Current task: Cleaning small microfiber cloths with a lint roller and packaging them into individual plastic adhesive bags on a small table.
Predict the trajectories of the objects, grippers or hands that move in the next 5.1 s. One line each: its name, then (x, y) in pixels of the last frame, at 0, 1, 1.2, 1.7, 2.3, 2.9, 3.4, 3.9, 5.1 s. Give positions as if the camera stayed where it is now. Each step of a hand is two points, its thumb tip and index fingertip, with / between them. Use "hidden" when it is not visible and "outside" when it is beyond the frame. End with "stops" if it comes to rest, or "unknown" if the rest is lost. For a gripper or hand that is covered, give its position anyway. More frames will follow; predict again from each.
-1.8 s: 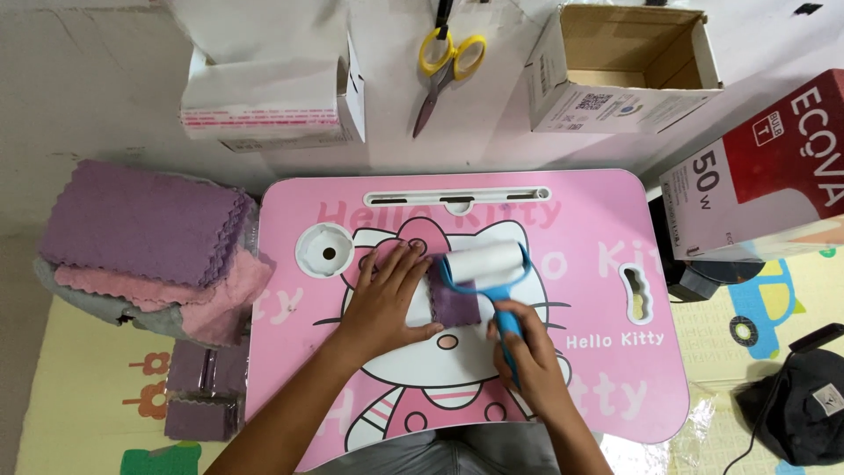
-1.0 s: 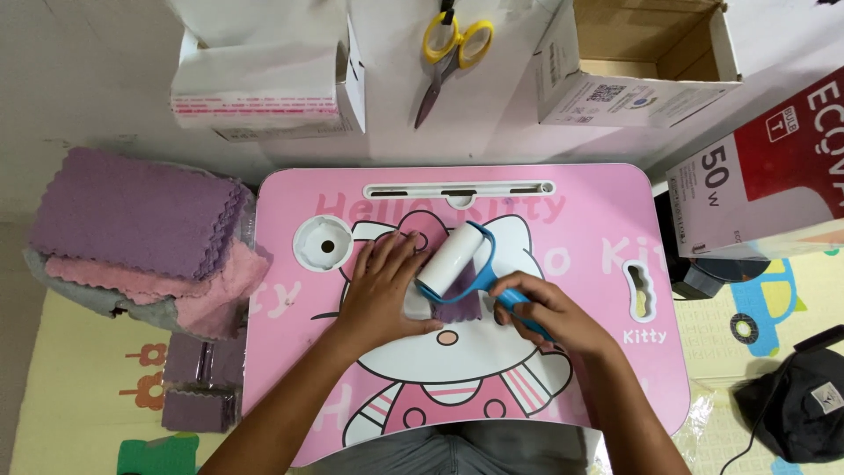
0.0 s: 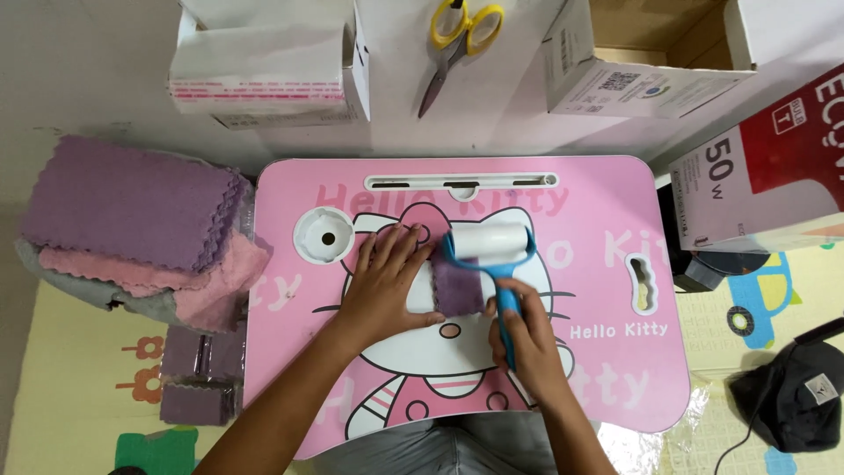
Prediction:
blue lint roller: (497, 269) (490, 277) (480, 265) (521, 329) (488, 261) (514, 319) (491, 287) (543, 348) (576, 330)
left hand: (444, 318)/(432, 242) (446, 318)/(431, 246) (446, 316)/(428, 246) (444, 317)/(431, 243) (443, 318)/(429, 246) (447, 318)/(430, 244) (445, 317)/(427, 245) (449, 315)/(450, 257) (443, 275)/(469, 274)
right hand: (507, 307)/(496, 281) (528, 308)/(502, 298) (517, 292)/(489, 283) (548, 370)/(528, 355) (491, 300)/(483, 276) (542, 355)/(523, 345) (524, 323)/(499, 311) (573, 385)/(550, 377) (598, 372)/(583, 359)

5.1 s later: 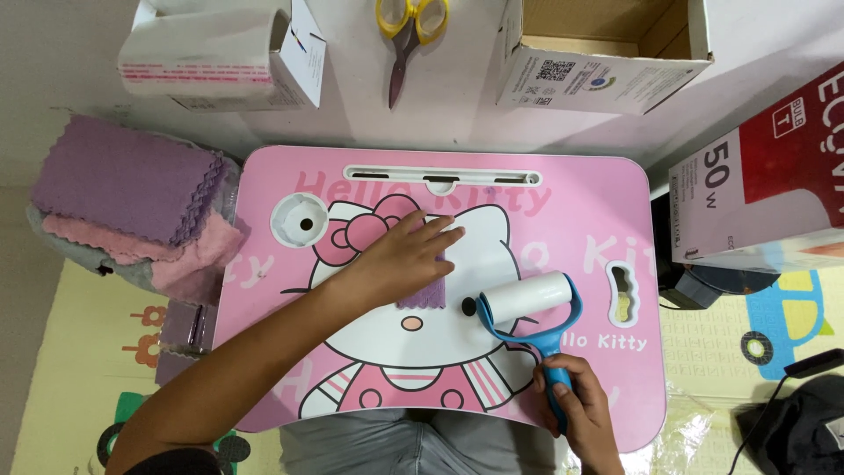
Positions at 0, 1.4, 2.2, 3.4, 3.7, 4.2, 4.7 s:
blue lint roller: (541, 335) (478, 337) (461, 309) (497, 326) (453, 297) (456, 310) (445, 302)
folded purple microfiber cloth: (422, 282) (414, 268) stops
left hand: (411, 268)/(436, 268) (382, 284)/(397, 259) (375, 283)/(386, 252) (373, 279)/(385, 249) stops
right hand: (558, 381)/(545, 365) (496, 379)/(482, 367) (478, 346)/(467, 338) (524, 366)/(506, 353) (464, 334)/(451, 322) (467, 347)/(459, 334) (460, 335)/(446, 327)

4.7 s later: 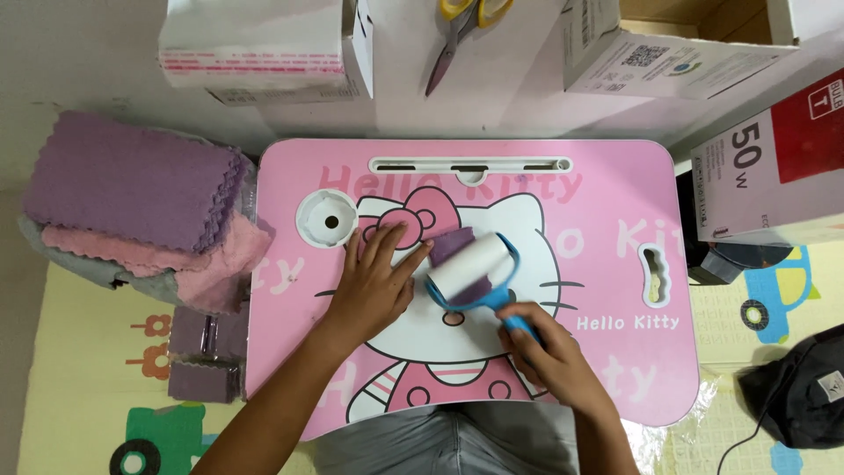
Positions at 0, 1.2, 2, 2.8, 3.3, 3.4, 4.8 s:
blue lint roller: (493, 294) (528, 336) (516, 347) (773, 65) (745, 48) stops
left hand: (408, 276)/(430, 243) (429, 299)/(443, 263) (417, 282)/(445, 266) (441, 286)/(453, 257) (434, 283)/(447, 252) (433, 281)/(445, 247) outside
right hand: (514, 327)/(497, 320) (556, 375)/(538, 370) (548, 378)/(527, 372) (774, 161)/(784, 100) outside outside/(841, 49) (495, 245)/(488, 219)

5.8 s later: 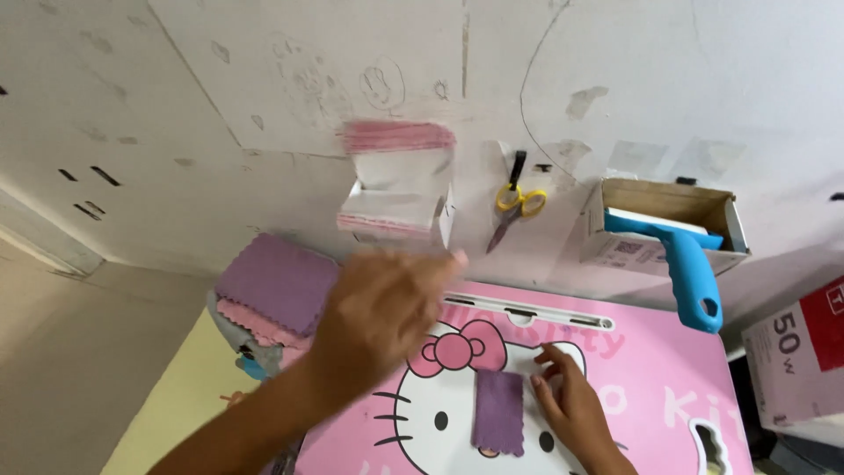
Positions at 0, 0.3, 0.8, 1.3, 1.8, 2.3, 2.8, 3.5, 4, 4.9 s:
folded purple microfiber cloth: (498, 413) (498, 413) (498, 413) (498, 413) (494, 405) (544, 364) (540, 363) (542, 360) (530, 369) (520, 384)
clear plastic adhesive bag: (456, 346) (477, 406) (476, 400) (472, 394) (460, 388) (461, 388) (484, 403) (493, 411) (497, 408) (501, 399)
left hand: (437, 283)/(454, 266) (469, 392)/(495, 383) (470, 354)/(485, 323) (458, 337)/(463, 332) (459, 356)/(466, 337) (465, 355)/(470, 331) (485, 370)/(490, 344) (495, 375)/(501, 343) (502, 369)/(508, 339) (500, 363)/(508, 340)
right hand: (535, 379)/(542, 347) (551, 393)/(563, 352) (514, 382)/(511, 379) (533, 366)/(524, 353) (508, 407)/(516, 377) (557, 363)/(579, 345) (554, 362)/(579, 346) (556, 359)/(579, 346) (539, 368)/(559, 349) (529, 373)/(530, 357)

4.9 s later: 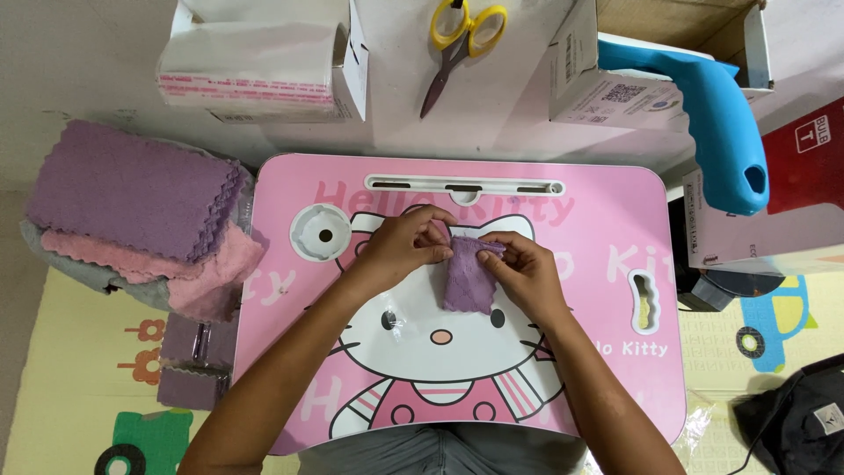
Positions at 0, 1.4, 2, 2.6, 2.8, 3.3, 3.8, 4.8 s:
folded purple microfiber cloth: (472, 274) (459, 270) (454, 290) (451, 282) (451, 285) (448, 290) (450, 262) (460, 254)
clear plastic adhesive bag: (451, 290) (446, 290) (446, 290) (450, 280) (451, 279) (451, 282) (453, 248) (460, 249)
left hand: (448, 254)/(454, 225) (447, 254)/(448, 219) (448, 252)/(450, 219) (451, 255)/(446, 213) (448, 255)/(447, 216) (450, 251)/(450, 218) (439, 229)/(431, 202) (434, 226)/(444, 217)
right hand: (480, 258)/(480, 240) (475, 254)/(465, 247) (471, 265)/(460, 251) (470, 263)/(473, 238) (466, 267)/(474, 234) (469, 267)/(468, 236) (485, 247)/(505, 205) (498, 234)/(492, 221)

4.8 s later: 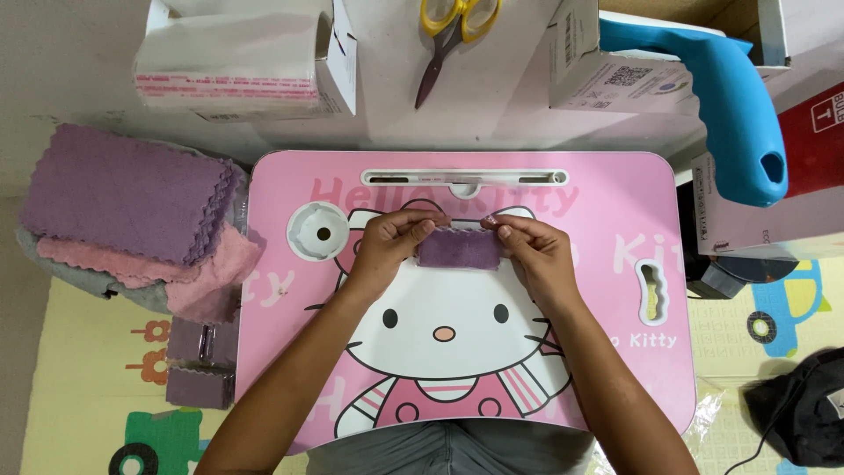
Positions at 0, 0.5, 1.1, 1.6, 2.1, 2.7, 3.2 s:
folded purple microfiber cloth: (459, 248) (464, 250) (461, 249) (457, 241) (456, 231) (471, 217) (457, 234)
clear plastic adhesive bag: (459, 243) (464, 245) (461, 249) (457, 241) (456, 231) (471, 217) (457, 234)
left hand: (432, 220)/(442, 210) (431, 226)/(438, 215) (418, 222)/(426, 225) (435, 243)/(425, 189) (439, 240)/(404, 166) (469, 263)/(454, 224) (430, 247)/(432, 233)
right hand: (497, 226)/(491, 213) (502, 226)/(497, 213) (507, 239)/(505, 234) (518, 233)/(516, 192) (486, 248)/(494, 206) (482, 270)/(476, 241) (506, 239)/(518, 193)

